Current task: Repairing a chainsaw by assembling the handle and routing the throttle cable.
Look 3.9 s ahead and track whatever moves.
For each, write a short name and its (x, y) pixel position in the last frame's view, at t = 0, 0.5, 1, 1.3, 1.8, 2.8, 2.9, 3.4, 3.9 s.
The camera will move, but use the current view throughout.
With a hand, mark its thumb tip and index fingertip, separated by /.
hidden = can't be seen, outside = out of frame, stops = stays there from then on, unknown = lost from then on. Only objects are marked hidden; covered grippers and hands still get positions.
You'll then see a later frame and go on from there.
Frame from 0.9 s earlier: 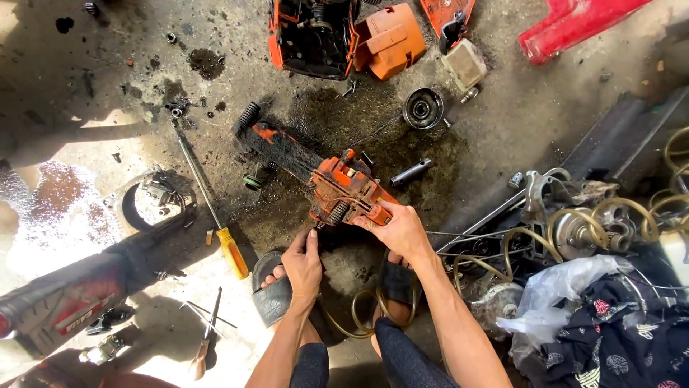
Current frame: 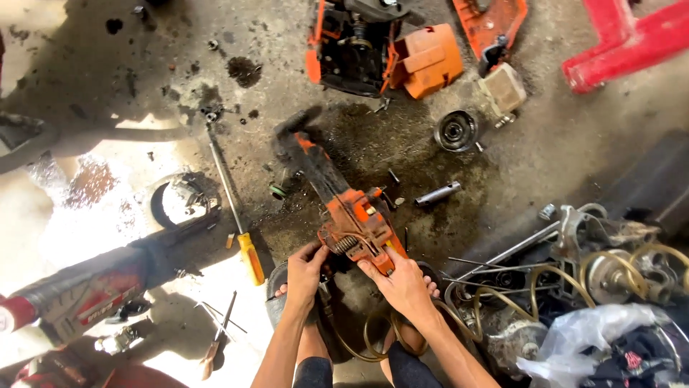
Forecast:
orange chainsaw handle and tank assembly: (350, 216) (354, 219) (379, 201) (357, 211) (348, 217) (369, 188) (370, 196) (370, 201) (364, 194)
left hand: (327, 244)/(329, 244) (305, 278)/(300, 265) (201, 362)/(191, 357) (211, 333)/(203, 324) (257, 290)/(247, 279) (341, 220)/(336, 221) (334, 222)/(332, 225) (341, 207)/(347, 202) (241, 296)/(237, 281)
right hand: (360, 264)/(377, 265) (379, 221)/(380, 214) (406, 258)/(409, 259) (366, 277)/(376, 278) (348, 291)/(354, 267) (375, 261)/(379, 231) (362, 267)/(369, 237) (365, 279)/(376, 244) (373, 266)/(386, 246)

